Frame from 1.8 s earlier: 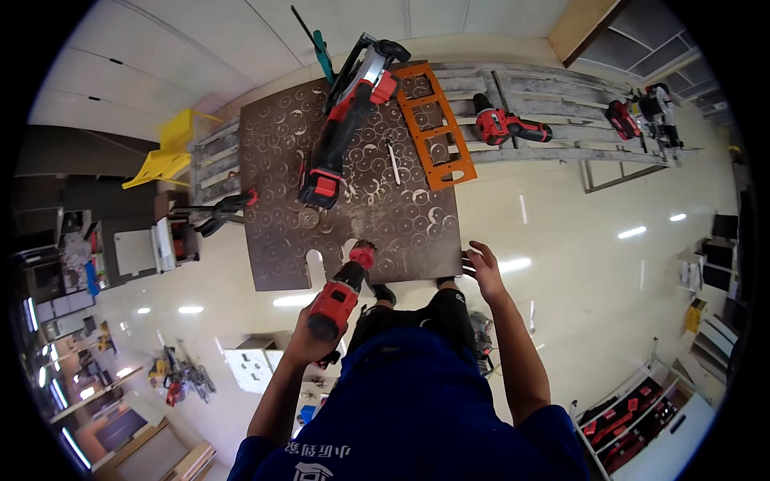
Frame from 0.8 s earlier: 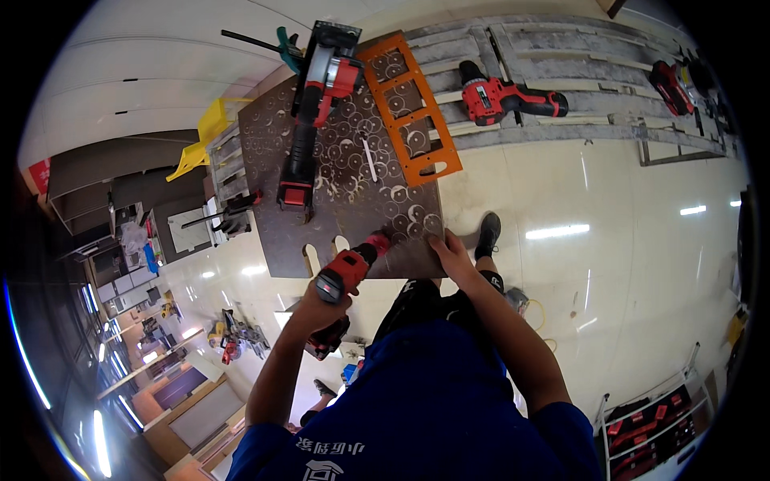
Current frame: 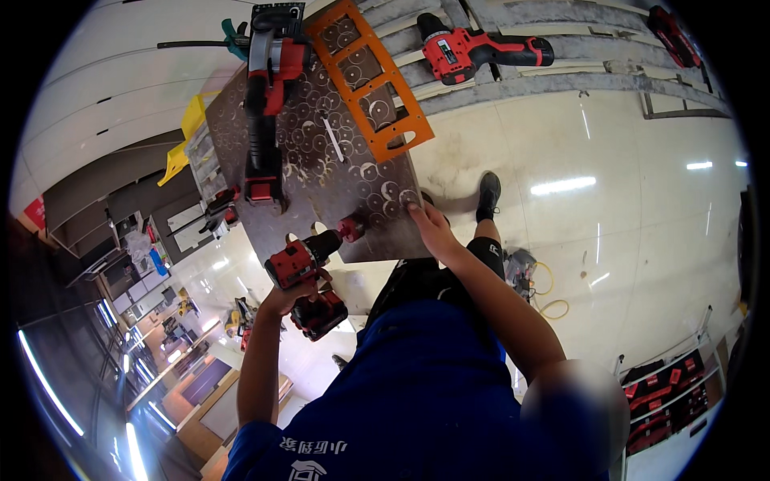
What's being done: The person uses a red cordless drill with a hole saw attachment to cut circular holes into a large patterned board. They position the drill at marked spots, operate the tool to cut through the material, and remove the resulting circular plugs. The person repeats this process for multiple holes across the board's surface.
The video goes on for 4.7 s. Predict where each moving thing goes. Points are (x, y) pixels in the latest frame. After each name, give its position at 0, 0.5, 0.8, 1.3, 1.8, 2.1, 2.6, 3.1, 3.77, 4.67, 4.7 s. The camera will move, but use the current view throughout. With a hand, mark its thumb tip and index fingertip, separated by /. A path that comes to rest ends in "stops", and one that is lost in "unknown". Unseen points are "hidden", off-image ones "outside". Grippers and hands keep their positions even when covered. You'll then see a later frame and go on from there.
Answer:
red cordless drill with hole saw: (300, 263) (300, 264) (319, 272) (362, 274) (367, 272) (362, 272) (356, 275) (353, 272) (349, 272) (357, 269) (356, 269)
left hand: (312, 292)/(321, 267) (312, 292)/(319, 267) (328, 296)/(330, 274) (362, 300)/(346, 276) (364, 297)/(353, 276) (360, 300)/(348, 276) (353, 298)/(344, 274) (350, 296)/(339, 268) (352, 296)/(342, 270) (353, 296)/(343, 276) (353, 296)/(343, 277)
right hand: (410, 204)/(403, 210) (408, 206)/(402, 213) (414, 205)/(406, 211) (436, 203)/(425, 203) (451, 197)/(440, 201) (444, 198)/(434, 200) (442, 201)/(435, 202) (444, 202)/(439, 197) (429, 205)/(427, 199) stops

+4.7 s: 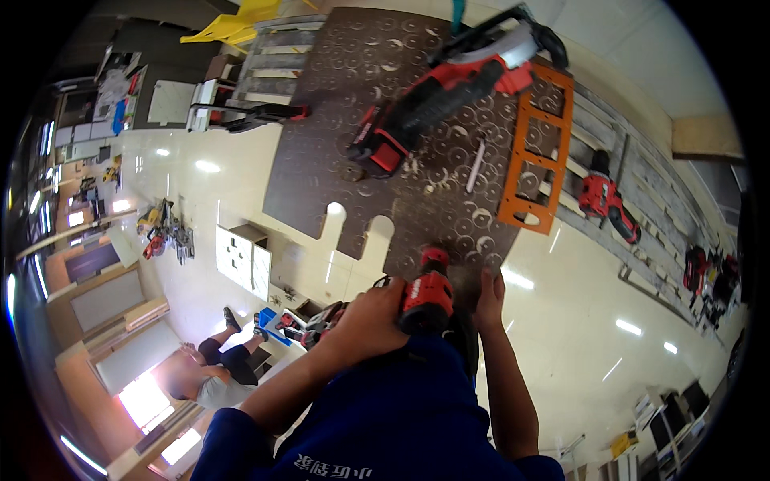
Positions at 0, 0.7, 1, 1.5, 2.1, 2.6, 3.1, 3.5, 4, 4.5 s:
red cordless drill with hole saw: (426, 298) (440, 296) (442, 299) (444, 299) (421, 284) (407, 278) (398, 278) (400, 279) (392, 276) (389, 282)
left hand: (408, 321)/(404, 296) (415, 322)/(411, 292) (416, 324)/(414, 292) (414, 322)/(414, 287) (408, 308)/(409, 279) (401, 306)/(409, 274) (400, 305)/(405, 280) (401, 306)/(404, 279) (394, 305)/(396, 280) (391, 313)/(396, 286)

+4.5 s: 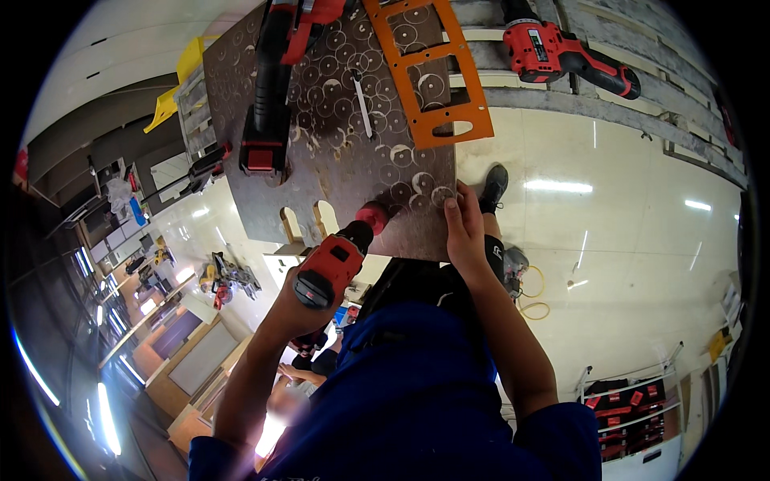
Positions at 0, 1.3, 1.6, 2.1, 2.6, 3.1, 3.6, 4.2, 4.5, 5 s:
red cordless drill with hole saw: (330, 267) (330, 270) (329, 271) (325, 270) (327, 267) (326, 265) (322, 276) (259, 263) (260, 265) (263, 269)
left hand: (343, 296)/(340, 268) (342, 294)/(341, 274) (342, 293)/(342, 273) (339, 297)/(340, 275) (340, 294)/(339, 271) (341, 292)/(337, 269) (339, 294)/(335, 270) (273, 288)/(289, 255) (242, 291)/(290, 265) (251, 293)/(293, 267)

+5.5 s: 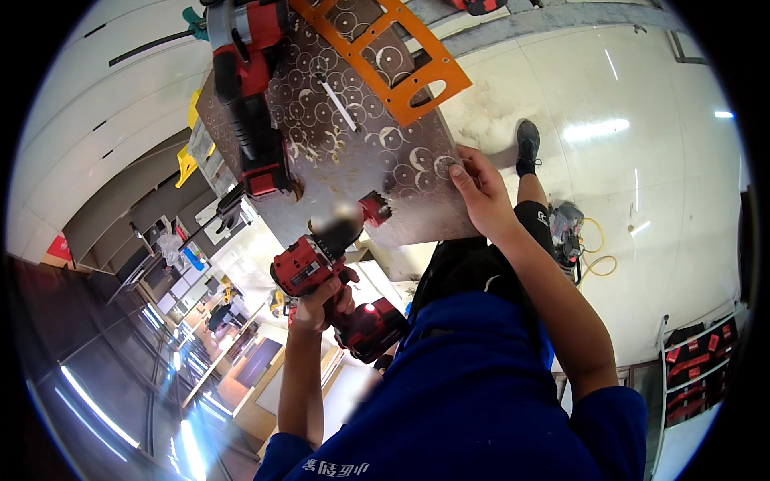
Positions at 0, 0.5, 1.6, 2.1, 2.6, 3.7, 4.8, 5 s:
red cordless drill with hole saw: (309, 265) (313, 262) (344, 276) (350, 283) (347, 291) (345, 302) (345, 298) (346, 294)
left hand: (336, 281)/(343, 258) (332, 279)/(340, 258) (374, 288)/(373, 274) (368, 286)/(368, 295) (376, 301)/(374, 304) (373, 308)/(374, 302) (369, 304)/(369, 312) (371, 299)/(371, 308)
right hand: (452, 169)/(448, 153) (448, 172)/(444, 155) (452, 172)/(446, 169) (455, 176)/(446, 170) (456, 174)/(449, 177) (457, 174)/(449, 174) (448, 173)/(465, 168) (449, 175)/(466, 167)

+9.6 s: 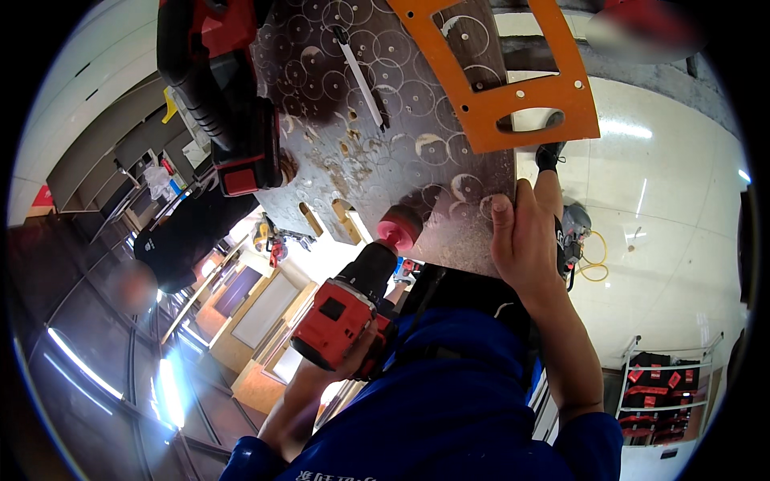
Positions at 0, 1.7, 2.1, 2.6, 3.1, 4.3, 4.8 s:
left hand: (367, 325)/(365, 330) (369, 326)/(368, 334) (367, 324)/(367, 336) (368, 325)/(368, 335) (368, 324)/(372, 326) (370, 322)/(373, 326) (373, 329)/(374, 316)
right hand: (492, 196)/(509, 195) (496, 195)/(507, 211) stops

